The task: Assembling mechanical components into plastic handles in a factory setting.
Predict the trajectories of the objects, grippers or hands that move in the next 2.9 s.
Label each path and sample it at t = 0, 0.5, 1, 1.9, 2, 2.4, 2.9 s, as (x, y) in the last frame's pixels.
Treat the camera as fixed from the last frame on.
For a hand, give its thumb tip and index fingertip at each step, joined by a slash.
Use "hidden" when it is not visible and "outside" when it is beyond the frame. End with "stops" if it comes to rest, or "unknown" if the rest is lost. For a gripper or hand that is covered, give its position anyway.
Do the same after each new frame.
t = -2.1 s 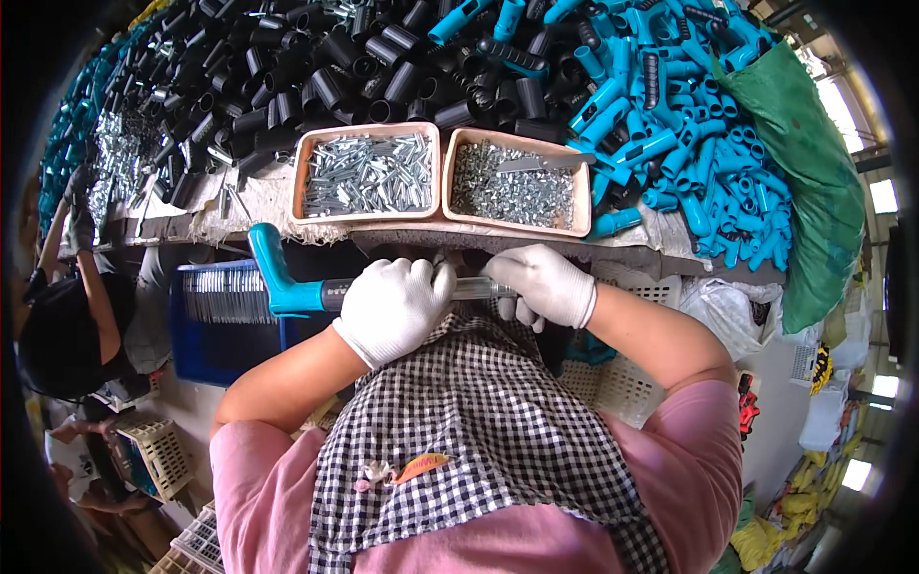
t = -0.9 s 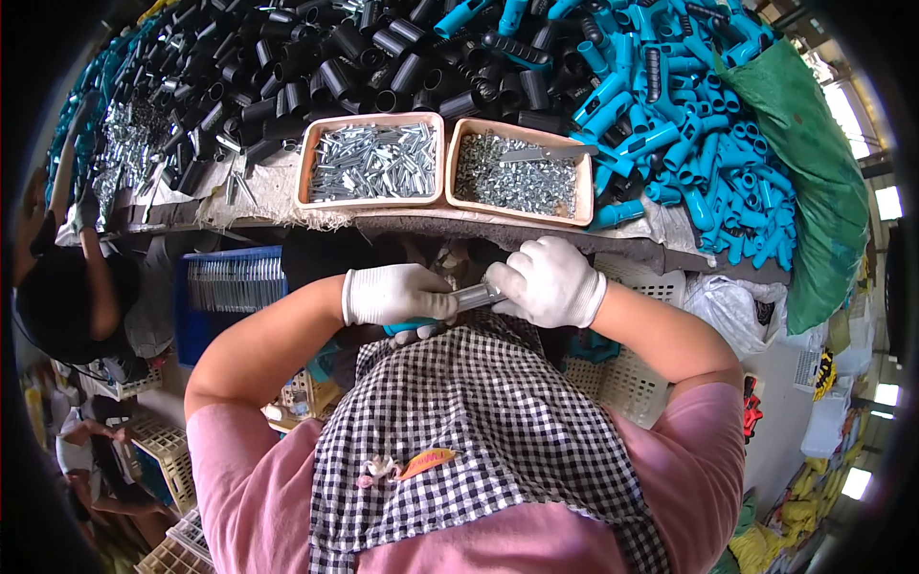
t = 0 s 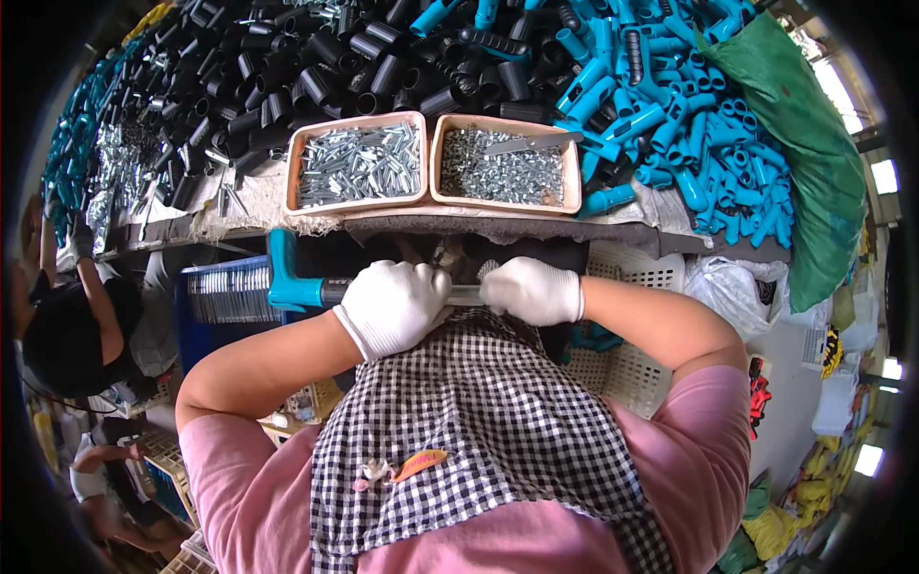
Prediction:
teal pistol-grip handle assembly with metal tube: (385, 293) (426, 309) (484, 394) (384, 199) (412, 252) (379, 221) (379, 214)
left hand: (444, 308)/(426, 289) (449, 318)/(429, 324) (356, 371)/(405, 433) (424, 203)/(407, 200) (429, 231)/(420, 224) (421, 216)/(406, 208) (425, 203)/(402, 208)
right hand: (488, 299)/(507, 298) (485, 315)/(496, 291) (514, 479)/(445, 441) (474, 114)/(453, 170) (459, 176)/(450, 222) (456, 129)/(448, 184) (466, 118)/(448, 172)

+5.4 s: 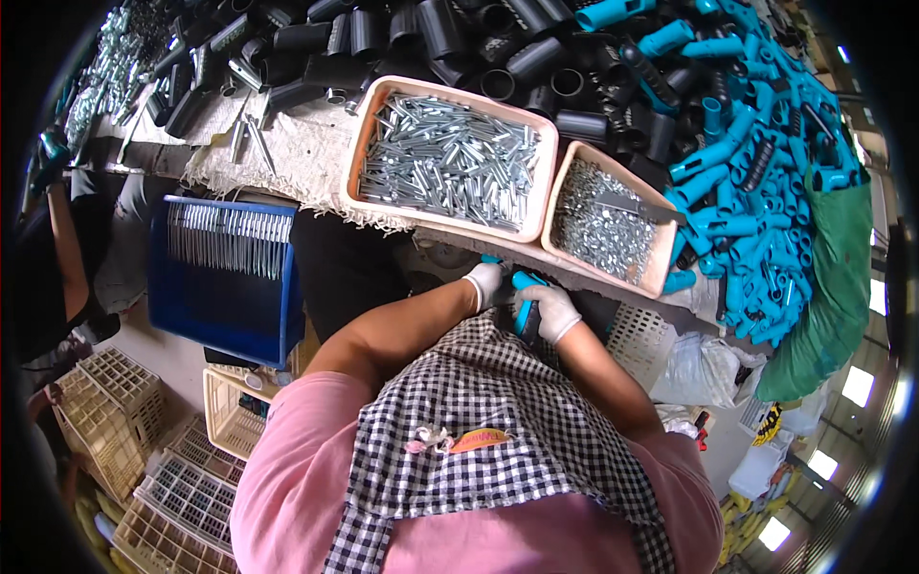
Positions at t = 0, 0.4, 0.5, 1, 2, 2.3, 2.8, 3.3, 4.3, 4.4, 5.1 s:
teal pistol-grip handle assembly with metal tube: (520, 298) (509, 295) (509, 295) (505, 288) hidden hidden (497, 313) (558, 342) hidden hidden hidden
left hand: (523, 287)/(524, 277) (506, 251)/(523, 256) (506, 252)/(522, 258) (496, 266)/(504, 275) (474, 269)/(470, 261) (468, 278)/(462, 269) (442, 239)/(463, 244) (545, 320)/(554, 309) outside outside outside
right hand: (522, 293)/(517, 296) (510, 284)/(506, 288) (509, 284)/(505, 288) (500, 281)/(499, 286) (451, 246)/(452, 238) (446, 264)/(445, 260) (505, 315)/(488, 291) (561, 387)/(555, 369) (611, 311)/(618, 314) (607, 310)/(615, 311) (582, 320)/(588, 314)

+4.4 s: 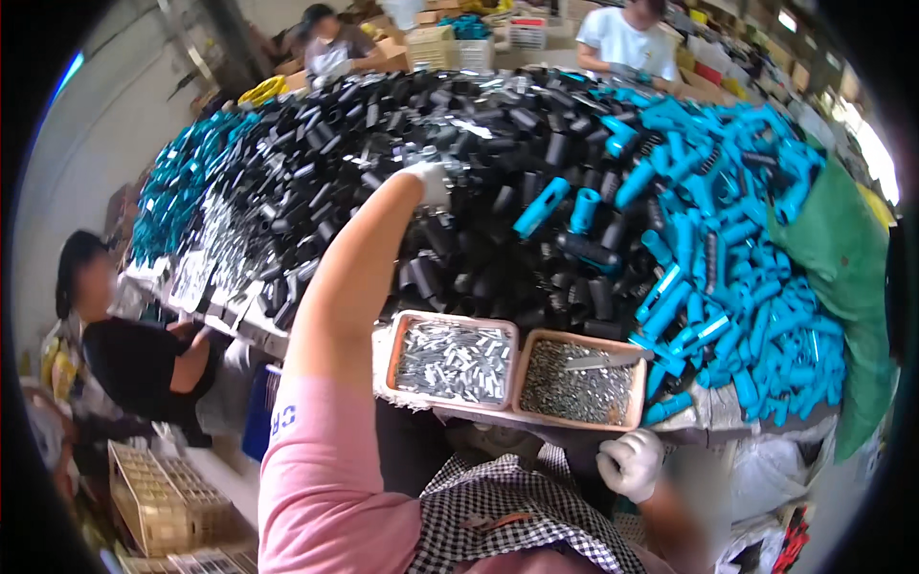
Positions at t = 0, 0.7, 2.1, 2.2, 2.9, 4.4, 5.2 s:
slotted metal tube mechanism: hidden hidden (550, 461) (550, 462) (554, 457) (479, 461) (505, 470)
thin metal strip: hidden hidden hidden hidden hidden (327, 399) (468, 452)
left hand: (441, 203)/(438, 185) (453, 189)/(451, 187) (578, 333)/(554, 284) (576, 327)/(554, 283) (511, 460)/(513, 433) (337, 398)/(341, 397) (452, 436)/(466, 436)
right hand: (605, 454)/(610, 454) (572, 464)/(572, 457) (525, 473)/(542, 445) (529, 473)/(546, 445) (588, 472)/(598, 469) (482, 475)/(490, 458) (520, 483)/(526, 470)

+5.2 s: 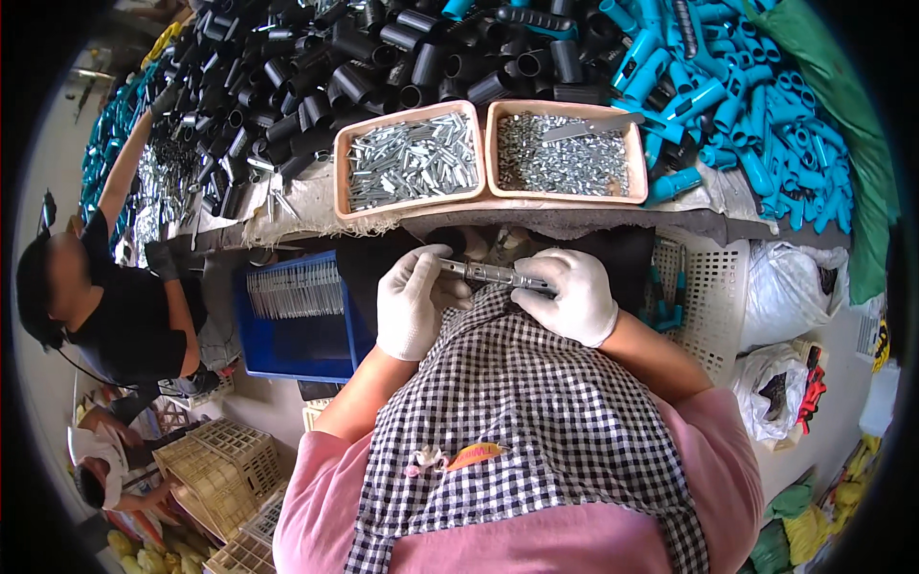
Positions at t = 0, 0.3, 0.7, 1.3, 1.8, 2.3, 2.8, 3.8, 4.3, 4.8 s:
slotted metal tube mechanism: (498, 276) (526, 273) (576, 263) (654, 286) (589, 262) (550, 292) hidden hidden hidden hidden
teal slotted plastic sleeve: (673, 185) (673, 185) (673, 185) (668, 208) (485, 229) (477, 292) (512, 258) (519, 250) (523, 277) (542, 264)
thin metal strip: (449, 265) (480, 263) hidden hidden hidden hidden hidden hidden hidden hidden
left hand: (424, 250)/(442, 248) (458, 245)/(479, 251) (526, 223)/(545, 225) (687, 189)/(681, 146) (465, 216)/(456, 201) (460, 297)/(473, 280) (483, 216)/(483, 218) (498, 218)/(485, 206) (505, 285)/(493, 269) (525, 269)/(518, 261)
right hand: (520, 288)/(524, 270) (544, 290)/(548, 265) (574, 286)/(587, 259) (649, 308)/(669, 286) (592, 281)/(601, 257) (537, 314)/(537, 280) (512, 286)/(516, 254) (527, 278)/(538, 251) (527, 298)/(541, 268) (542, 286)/(549, 258)

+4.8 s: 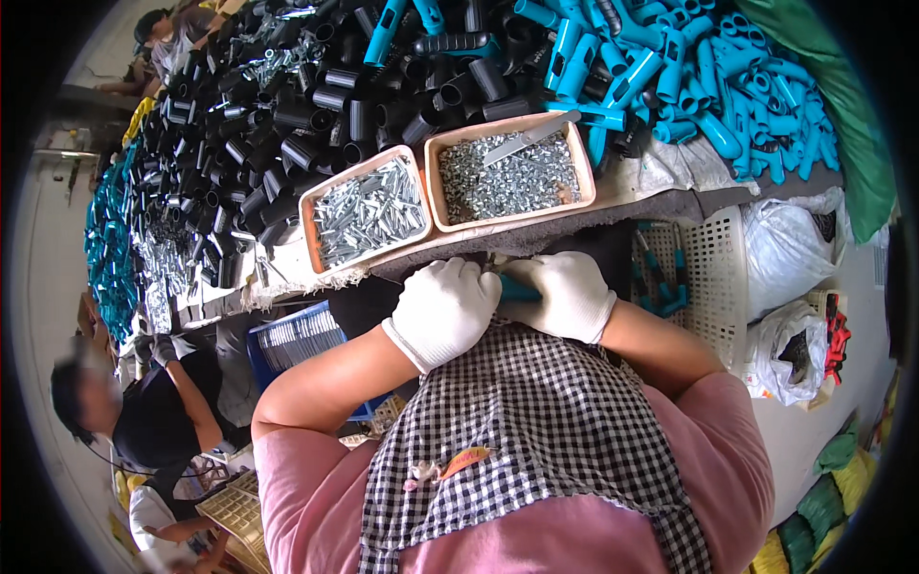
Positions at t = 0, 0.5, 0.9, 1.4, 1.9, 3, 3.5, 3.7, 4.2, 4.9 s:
slotted metal tube mechanism: hidden hidden hidden hidden hidden (591, 298) (586, 304) (585, 305) (586, 289) (576, 266)
teal slotted plastic sleeve: (503, 287) (507, 297) (530, 259) (515, 257) (514, 275) (538, 226) (533, 233) (534, 236) (536, 235) (514, 213)
left hand: (484, 295)/(475, 290) (503, 322)/(485, 287) (527, 222)/(538, 189) (479, 189)/(476, 185) (489, 283)/(496, 263) (471, 180)/(463, 176) (479, 191)/(483, 182) (516, 243)/(514, 227) (520, 236)/(527, 218) (502, 184)/(504, 172)
right hand: (506, 308)/(509, 279) (521, 321)/(524, 282) (564, 298)/(565, 251) (550, 291)/(549, 249) (543, 298)/(539, 258) (568, 262)/(544, 231) (565, 252)/(536, 237) (564, 253)/(530, 239) (564, 247)/(528, 231) (547, 228)/(513, 216)

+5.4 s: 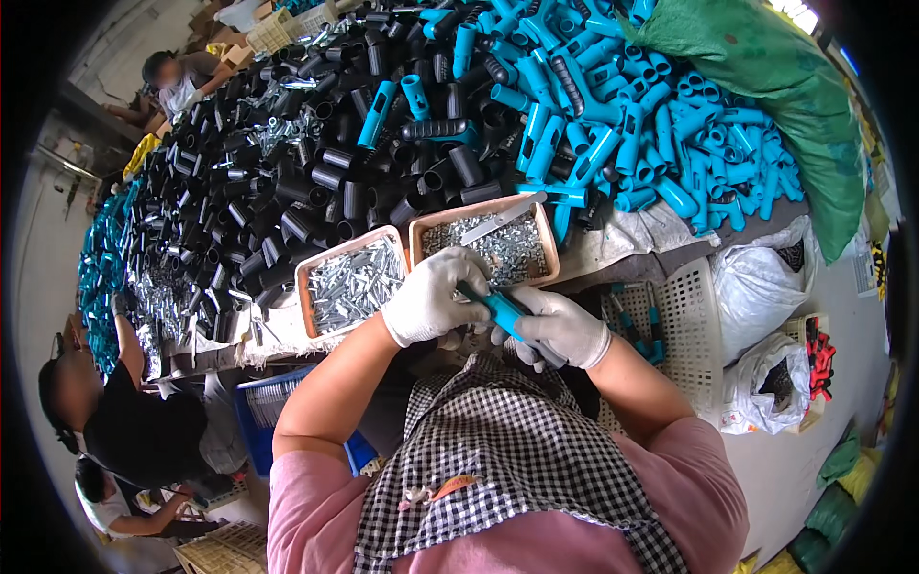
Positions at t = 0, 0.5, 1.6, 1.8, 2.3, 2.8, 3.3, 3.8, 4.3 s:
slotted metal tube mechanism: (543, 349) (561, 370) (595, 337) (565, 355) (446, 421) (436, 416) hidden hidden hidden
teal slotted plastic sleeve: (495, 306) (504, 344) (561, 265) (513, 297) (440, 383) (432, 371) (418, 324) (432, 341) (429, 342)
black ribbed plastic sleeve: hidden hidden (474, 147) (454, 239) (432, 346) (427, 333) (424, 303) (440, 319) (437, 321)
flat metal blade tool: (500, 220) (500, 220) (500, 220) (500, 220) (500, 220) (500, 220) (470, 233) (484, 221) (476, 233)
left hand: (482, 318)/(479, 297) (495, 356)/(500, 321) (494, 149)/(478, 145) (441, 218)/(440, 201) (410, 301)/(444, 312) (446, 354)/(456, 354) (446, 333)/(434, 321) (457, 345)/(448, 334) (451, 342)/(439, 330)
right hand: (515, 324)/(492, 305) (531, 362)/(502, 328) (593, 285)/(552, 271) (558, 312)/(504, 304) (438, 406)/(438, 408) (451, 235)/(442, 236) (467, 226)/(454, 215) (471, 234)/(473, 221) (479, 228)/(475, 233)

